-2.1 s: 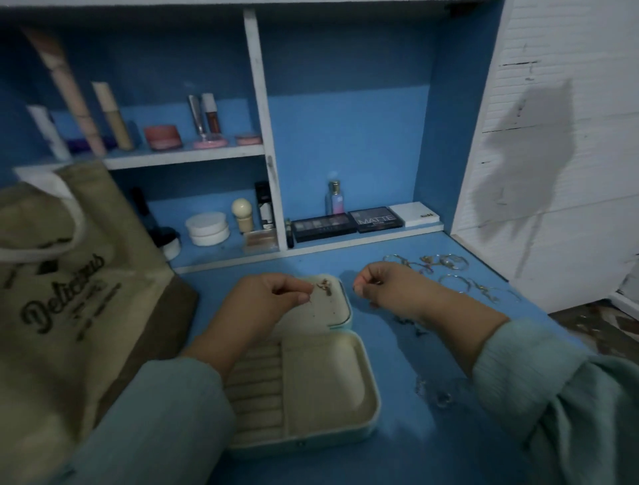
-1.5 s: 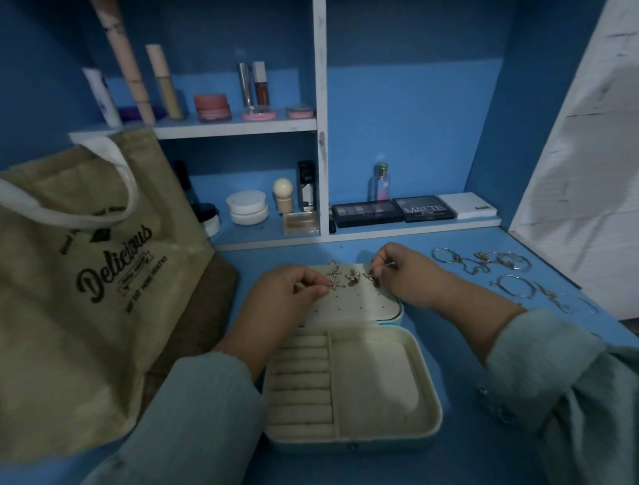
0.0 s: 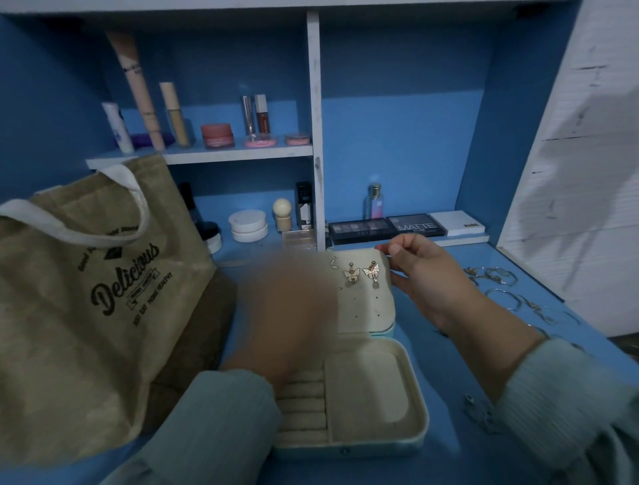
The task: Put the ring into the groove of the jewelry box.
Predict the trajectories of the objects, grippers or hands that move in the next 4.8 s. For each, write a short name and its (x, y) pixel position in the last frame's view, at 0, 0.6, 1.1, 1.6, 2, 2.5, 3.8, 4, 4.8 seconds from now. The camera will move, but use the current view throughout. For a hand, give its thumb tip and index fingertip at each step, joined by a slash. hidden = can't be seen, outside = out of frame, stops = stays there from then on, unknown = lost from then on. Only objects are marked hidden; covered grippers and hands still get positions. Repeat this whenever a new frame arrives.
cream earring panel of the jewelry box: (341, 292) (335, 292) (344, 327) (339, 339) stops
right hand: (390, 246)/(386, 249) (391, 245)/(391, 248) (365, 277)/(366, 280) (337, 319)/(335, 317) (336, 327)/(334, 324) (334, 326)/(334, 324) (339, 327)/(335, 329) (340, 329)/(334, 331) (337, 332)/(333, 331)

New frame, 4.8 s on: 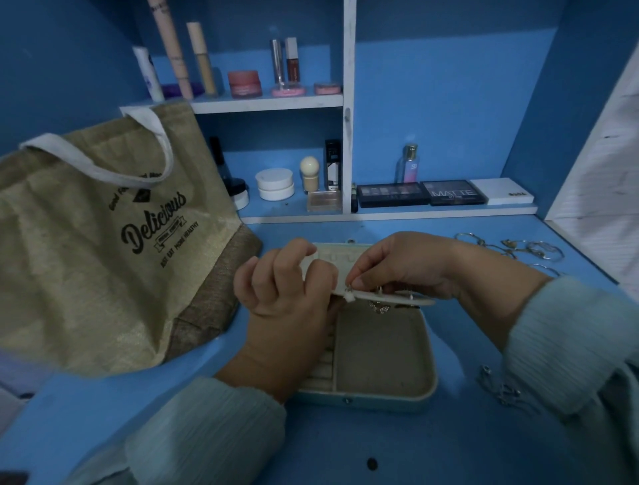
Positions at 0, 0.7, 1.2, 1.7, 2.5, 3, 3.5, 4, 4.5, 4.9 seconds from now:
cream earring panel of the jewelry box: (353, 296) (352, 296) (352, 293) (355, 267) (353, 254) (354, 265) (352, 269) stops
left hand: (346, 278)/(318, 275) (344, 276)/(318, 277) (344, 278)/(318, 274) (352, 273)/(323, 235) (359, 258)/(342, 201) (328, 272)/(298, 240) (325, 275)/(303, 255) (461, 343)/(456, 321) (502, 372)/(501, 371) (457, 327)/(452, 336)
right hand: (352, 290)/(348, 287) (349, 285)/(345, 289) (346, 284)/(345, 289) (392, 217)/(388, 239) (407, 253)/(399, 242) (404, 271)/(393, 258) (413, 275)/(404, 264) (507, 346)/(502, 347) (582, 391)/(565, 378) (573, 419)/(529, 396)

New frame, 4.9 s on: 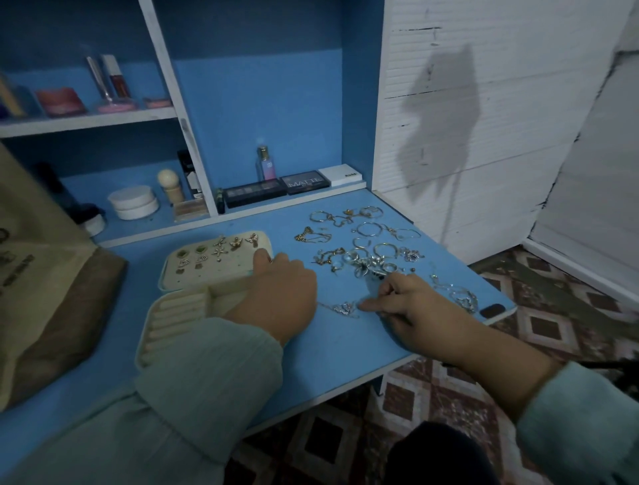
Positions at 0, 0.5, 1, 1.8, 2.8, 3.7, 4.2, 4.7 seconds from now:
cream earring panel of the jewelry box: (217, 260) (217, 260) (217, 260) (217, 260) (217, 260) (217, 260) (229, 259) (215, 245)
small dark stud earring: hidden hidden hidden hidden (379, 233) (212, 245) (218, 250) (227, 247)
left hand: (306, 280)/(307, 289) (380, 310)/(386, 295) (411, 272)/(417, 257) (418, 259)/(425, 253) (377, 229)/(378, 233) (215, 243)/(216, 243) (217, 250)/(220, 248) (224, 246)/(229, 240)
right hand: (385, 315)/(362, 312) (448, 309)/(412, 287) (457, 300)/(448, 288) (437, 259)/(436, 259) (411, 231)/(408, 238) (264, 232)/(258, 237) (254, 227)/(250, 235) (250, 209)/(242, 214)

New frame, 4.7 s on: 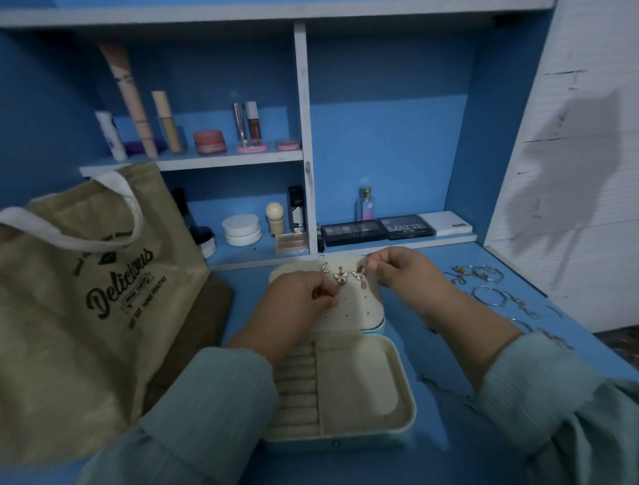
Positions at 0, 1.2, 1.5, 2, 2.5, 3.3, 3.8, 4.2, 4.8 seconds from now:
cream earring panel of the jewelry box: (332, 297) (335, 292) (336, 294) (349, 324) (348, 335) (351, 342) stops
left hand: (335, 296)/(339, 290) (352, 292)/(332, 229) (361, 302)/(341, 240) (341, 312)/(331, 308) (330, 316)/(329, 316) (330, 322)/(331, 323) stops
right hand: (368, 261)/(361, 267) (377, 256)/(370, 261) (384, 252)/(380, 257) (353, 304)/(352, 304) (346, 318)/(346, 320) (346, 327)/(348, 330) (349, 325)/(350, 332) (351, 322)/(350, 330) (350, 327)/(349, 330)

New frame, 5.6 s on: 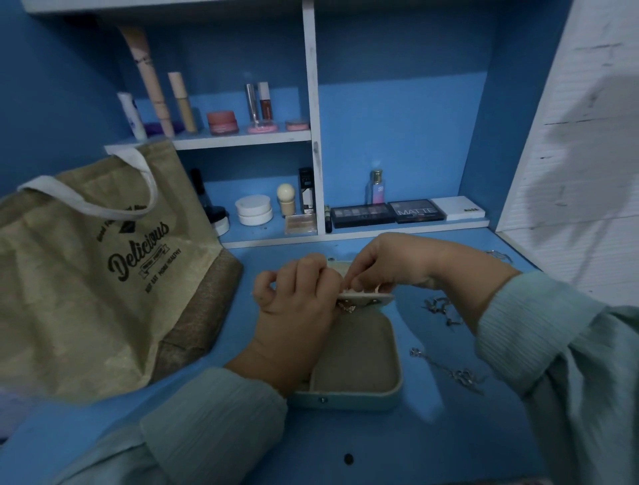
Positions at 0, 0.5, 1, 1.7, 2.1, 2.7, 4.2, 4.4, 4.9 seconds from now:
cream earring panel of the jewelry box: (339, 296) (339, 266) (335, 268) (335, 280) (336, 283) stops
left hand: (332, 286)/(323, 281) (349, 290)/(329, 231) (355, 273)/(344, 212) (338, 287)/(324, 244) (348, 292)/(340, 254) (509, 341)/(508, 330) (556, 328)/(545, 334) (552, 320)/(543, 331) (477, 290)/(469, 294)
right hand: (350, 287)/(341, 289) (386, 245)/(379, 262) (375, 271)/(372, 262) (385, 278)/(379, 279) (393, 280)/(388, 280) (587, 341)/(569, 335) (592, 337)/(579, 336) (594, 334)/(585, 336) (504, 283)/(507, 292)

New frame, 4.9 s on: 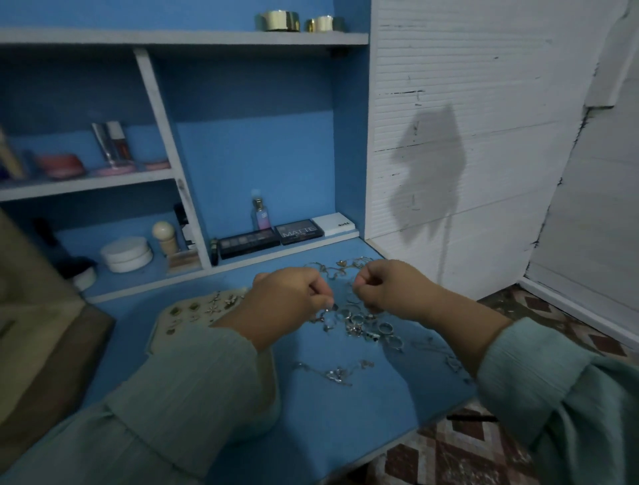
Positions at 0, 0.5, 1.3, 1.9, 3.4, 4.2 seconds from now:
cream earring panel of the jewelry box: (195, 318) (195, 318) (212, 314) (208, 305) (213, 301) (190, 345)
small stud earring: (332, 306) (227, 312) (220, 301) (239, 303) hidden hidden
left hand: (334, 296)/(326, 301) (228, 305)/(228, 307) (218, 302)/(225, 298) (245, 300)/(241, 297) (251, 292)/(233, 241) (238, 324)/(219, 329)
right hand: (355, 286)/(357, 293) (262, 285)/(258, 293) (254, 276)/(246, 280) (261, 271)/(258, 271) (257, 272)/(256, 273) (247, 321)/(242, 323)

